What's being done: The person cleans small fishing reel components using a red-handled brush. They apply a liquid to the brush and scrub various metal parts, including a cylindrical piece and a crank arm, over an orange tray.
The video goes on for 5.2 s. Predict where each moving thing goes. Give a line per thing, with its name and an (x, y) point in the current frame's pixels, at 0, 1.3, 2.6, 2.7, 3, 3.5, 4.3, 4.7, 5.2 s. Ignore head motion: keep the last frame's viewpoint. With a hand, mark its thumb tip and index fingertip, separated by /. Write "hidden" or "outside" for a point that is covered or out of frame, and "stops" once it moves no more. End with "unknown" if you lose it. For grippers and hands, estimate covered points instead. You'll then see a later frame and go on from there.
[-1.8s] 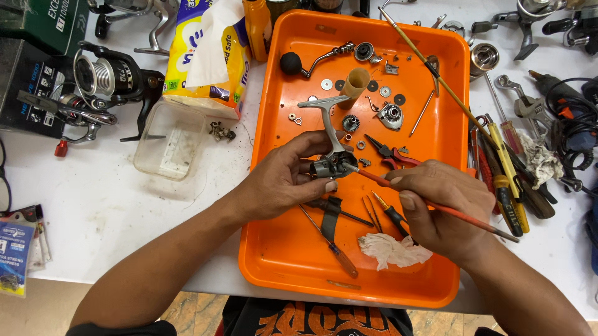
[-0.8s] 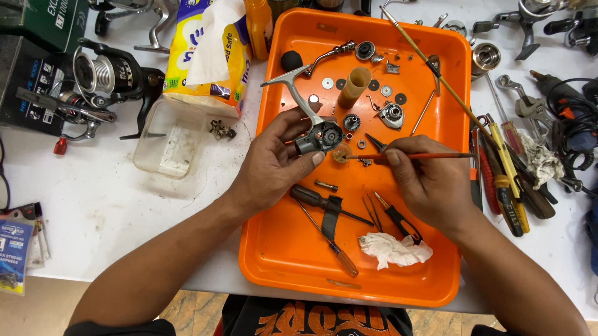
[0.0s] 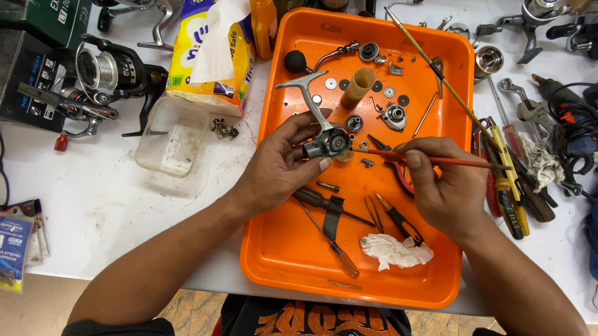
silver fishing reel body: (329, 135) (337, 152) (339, 156) (338, 156) (339, 156) (323, 132) (328, 134) (327, 136) (331, 142)
red-handled brush: (430, 159) (439, 191) (428, 200) (427, 200) (430, 200) (445, 165) (422, 156) (403, 157) (439, 179)
left hand: (328, 162)/(325, 115) (336, 178)/(342, 137) (337, 183)/(342, 143) (337, 184)/(341, 142) (338, 183)/(342, 142) (328, 155)/(322, 119) (329, 161)/(324, 114) (330, 162)/(326, 115) (332, 169)/(332, 132)
right hand: (410, 148)/(402, 146) (421, 182)/(409, 175) (406, 191)/(396, 181) (405, 192)/(396, 181) (408, 191)/(399, 183) (429, 156)/(417, 154) (401, 147)/(395, 145) (387, 147)/(382, 148) (423, 172)/(409, 162)

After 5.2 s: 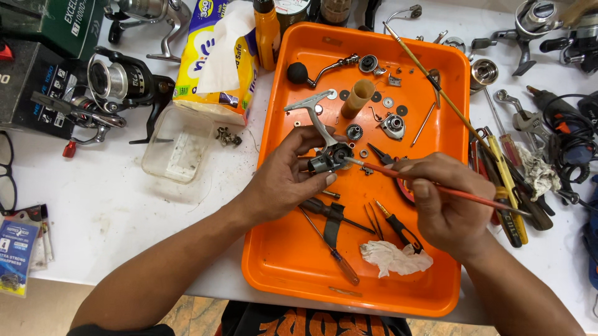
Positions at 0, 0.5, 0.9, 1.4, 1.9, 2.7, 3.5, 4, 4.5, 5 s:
silver fishing reel body: (332, 150) (334, 154) (336, 156) (336, 158) (337, 158) (324, 140) (328, 145) (328, 147) (334, 155) (335, 156)
red-handled brush: (435, 187) (438, 182) (438, 182) (436, 167) (442, 168) (408, 158) (406, 161) (444, 162) (432, 178) (434, 180)
left hand: (333, 177)/(332, 141) (334, 180)/(334, 142) (335, 181)/(337, 142) (336, 185)/(338, 147) (337, 185)/(337, 147) (327, 164)/(321, 126) (330, 170)/(326, 126) (330, 170)/(329, 135) (334, 179)/(335, 139) (334, 182)/(335, 145)
right hand: (420, 180)/(407, 170) (424, 173)/(410, 166) (424, 173)/(411, 169) (426, 160)/(416, 162) (431, 161)/(419, 161) (394, 151)/(391, 155) (390, 154)/(385, 154) (435, 153)/(423, 152) (418, 170)/(406, 164) (418, 171)/(406, 168)

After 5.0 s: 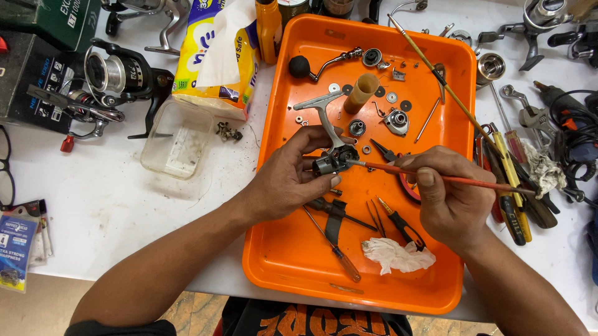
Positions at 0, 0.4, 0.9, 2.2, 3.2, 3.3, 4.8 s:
silver fishing reel body: (337, 152) (338, 153) (339, 154) (327, 137) (329, 140) (331, 142) (339, 154)
red-handled brush: (440, 177) (446, 176) (440, 167) (462, 164) (462, 172) (452, 176) (442, 180)
left hand: (337, 179)/(337, 141) (337, 180)/(338, 139) (339, 181)/(341, 142) (332, 162)/(329, 122) (332, 164)/(330, 128) (334, 167)/(331, 131) (338, 182)/(341, 140)
right hand: (424, 168)/(411, 165) (431, 166)/(417, 165) (427, 157)/(419, 159) (456, 153)/(442, 153) (450, 164)/(437, 156) (441, 172)/(427, 160) (427, 169)/(412, 164)

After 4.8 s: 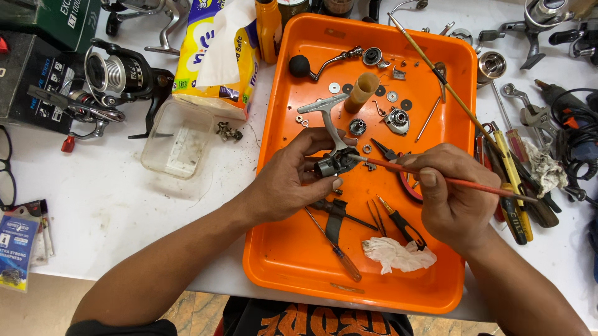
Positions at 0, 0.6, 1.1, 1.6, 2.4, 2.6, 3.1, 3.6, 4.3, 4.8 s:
silver fishing reel body: (339, 154) (338, 152) (327, 138) (329, 138) (332, 141) (332, 143) (337, 151) stops
red-handled brush: (442, 179) (447, 188) (409, 161) (409, 164) (437, 165) (463, 178) (438, 180) (442, 178) (417, 216) (424, 208)
left hand: (339, 181)/(341, 140) (336, 179)/(339, 137) (332, 163)/(327, 119) (332, 164)/(327, 120) (334, 165)/(332, 130) (333, 168)/(331, 132) (338, 177)/(339, 135) (337, 176)/(338, 136) (339, 182)/(340, 139) (339, 181)/(340, 139)
right hand: (427, 168)/(412, 164) (431, 181)/(414, 172) (394, 156)/(385, 151) (393, 155)/(383, 152) (424, 156)/(411, 153) (457, 174)/(442, 161) (425, 174)/(409, 164) (431, 172)/(414, 164) (399, 209)/(392, 194) (408, 202)/(398, 187)

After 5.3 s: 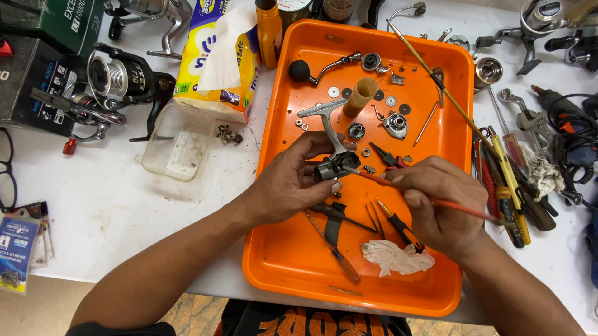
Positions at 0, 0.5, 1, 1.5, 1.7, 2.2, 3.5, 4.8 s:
silver fishing reel body: (339, 158) (340, 158) (325, 135) (326, 138) (327, 139) (332, 145) (336, 151) (340, 157)
red-handled brush: (426, 196) (438, 183) (447, 166) (404, 165) (404, 165) (460, 175) (447, 177) (457, 158)
left hand: (338, 185)/(341, 143) (339, 186)/(340, 143) (329, 159)/(322, 121) (328, 162)/(322, 122) (329, 164)/(324, 121) (333, 170)/(332, 133) (335, 176)/(336, 136) (337, 183)/(339, 144)
right hand: (410, 191)/(397, 180) (419, 178)/(408, 170) (436, 156)/(424, 153) (388, 156)/(381, 153) (386, 157)/(380, 155) (459, 169)/(440, 161) (439, 170)/(422, 164) (453, 153)/(436, 154)

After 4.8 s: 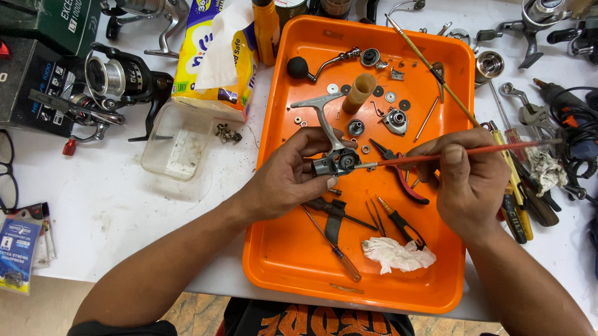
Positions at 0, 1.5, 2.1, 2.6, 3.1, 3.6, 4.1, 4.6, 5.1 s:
red-handled brush: (456, 154) (441, 190) (443, 174) (449, 172) (444, 171) stops
right hand: (451, 149)/(435, 150) (425, 185)/(411, 178) (433, 167)/(426, 163) (437, 165)/(429, 165) (432, 164)/(424, 164) (427, 166)/(420, 170) stops

